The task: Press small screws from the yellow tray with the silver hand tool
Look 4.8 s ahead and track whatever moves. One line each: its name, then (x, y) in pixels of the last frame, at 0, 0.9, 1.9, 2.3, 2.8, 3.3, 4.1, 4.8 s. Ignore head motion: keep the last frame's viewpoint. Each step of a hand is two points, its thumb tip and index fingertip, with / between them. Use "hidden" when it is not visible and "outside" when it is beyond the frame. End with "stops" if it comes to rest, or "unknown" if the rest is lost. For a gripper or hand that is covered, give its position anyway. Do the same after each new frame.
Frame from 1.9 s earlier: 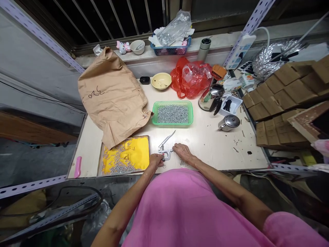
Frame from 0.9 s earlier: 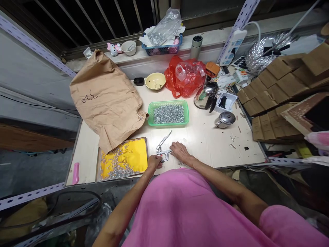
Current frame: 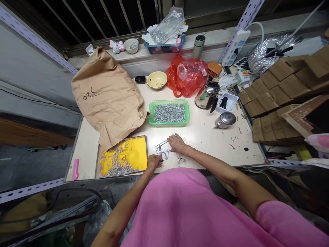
silver hand press pliers: (164, 148) (171, 146) (163, 149) (161, 151) (160, 150) (156, 159) (160, 154) (160, 155)
left hand: (162, 156)/(161, 159) (171, 151)/(170, 139) (172, 159)/(175, 151) (177, 170)/(178, 156) (154, 175)/(158, 173) (138, 149)/(140, 151) (143, 138)/(144, 142) (144, 138)/(144, 140)
right hand: (171, 151)/(167, 140) (176, 150)/(172, 139) (175, 149)/(174, 144) (171, 138)/(171, 139) (153, 163)/(154, 164) (152, 138)/(148, 138) (172, 154)/(169, 155) (172, 156)/(169, 157)

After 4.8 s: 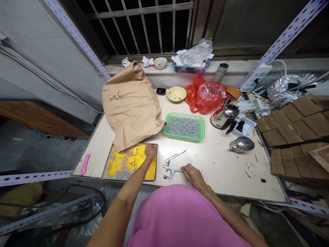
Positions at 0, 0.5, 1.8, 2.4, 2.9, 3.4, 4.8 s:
silver hand press pliers: (172, 166) (172, 166) (170, 170) (170, 170) (170, 170) (170, 169) (176, 158)
yellow tray of small screws: (131, 161) (131, 161) (134, 163) (133, 167) (135, 167) (133, 160) (133, 160)
left hand: (158, 145)/(158, 147) (157, 146)/(157, 147) (120, 176)/(113, 177) (119, 183)/(116, 181) (119, 179)/(116, 179) (139, 169)/(140, 169) (173, 167)/(171, 170)
right hand: (184, 170)/(181, 170) (184, 170)/(181, 171) (160, 159)/(161, 158) (157, 156)/(157, 156) (159, 154)/(158, 152) (169, 160)/(168, 157) (189, 163)/(185, 164)

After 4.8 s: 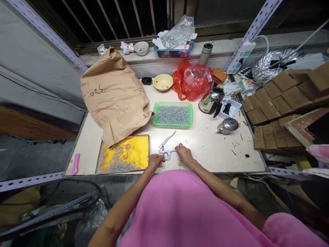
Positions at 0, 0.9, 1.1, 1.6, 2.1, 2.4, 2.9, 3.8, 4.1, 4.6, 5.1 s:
left hand: (164, 156)/(163, 159) (165, 157)/(162, 159) (165, 158)/(161, 160) (166, 158)/(162, 161) (165, 158)/(162, 161) (166, 157)/(162, 161) (171, 154)/(171, 146) (175, 150)/(176, 150) (175, 149)/(175, 151) (159, 151)/(159, 150) (162, 159)/(160, 161)

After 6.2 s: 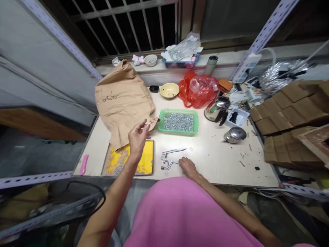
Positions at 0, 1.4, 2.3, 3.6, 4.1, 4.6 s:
left hand: (150, 128)/(146, 123) (168, 162)/(167, 165) (169, 163)/(167, 166) (168, 166)/(167, 170) (170, 170)/(169, 172) (170, 170)/(169, 172)
right hand: (185, 166)/(181, 166) (186, 158)/(182, 159) (187, 159)/(182, 158) (177, 151)/(173, 148) (180, 147)/(177, 148) (184, 149)/(180, 149)

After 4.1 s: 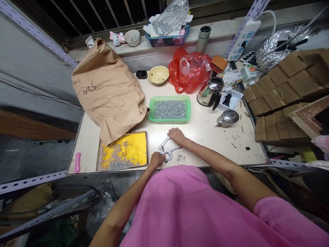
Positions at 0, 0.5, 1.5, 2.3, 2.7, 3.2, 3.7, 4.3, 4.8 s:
silver hand press pliers: (166, 148) (167, 147) (171, 154) (172, 155) stops
left hand: (164, 158)/(163, 160) (163, 158)/(163, 160) (166, 164)/(165, 166) (167, 163)/(165, 167) (166, 164)/(166, 166) stops
right hand: (172, 135)/(170, 136) (176, 136)/(172, 137) (178, 147)/(178, 145) (179, 159)/(179, 147) (179, 161)/(179, 146) (180, 160)/(179, 150) (180, 160)/(179, 150) (184, 149)/(181, 149) (184, 149)/(182, 149)

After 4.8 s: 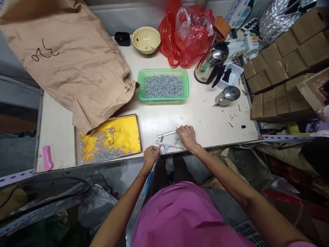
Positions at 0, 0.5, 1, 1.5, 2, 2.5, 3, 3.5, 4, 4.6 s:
right hand: (181, 133)/(178, 133) (173, 146)/(176, 132) (174, 146)/(177, 133) (180, 137)/(178, 135) (179, 131)/(175, 131) (166, 145)/(165, 145) (161, 149)/(158, 148) (160, 152)/(156, 150) (170, 147)/(167, 140) (175, 147)/(171, 144)

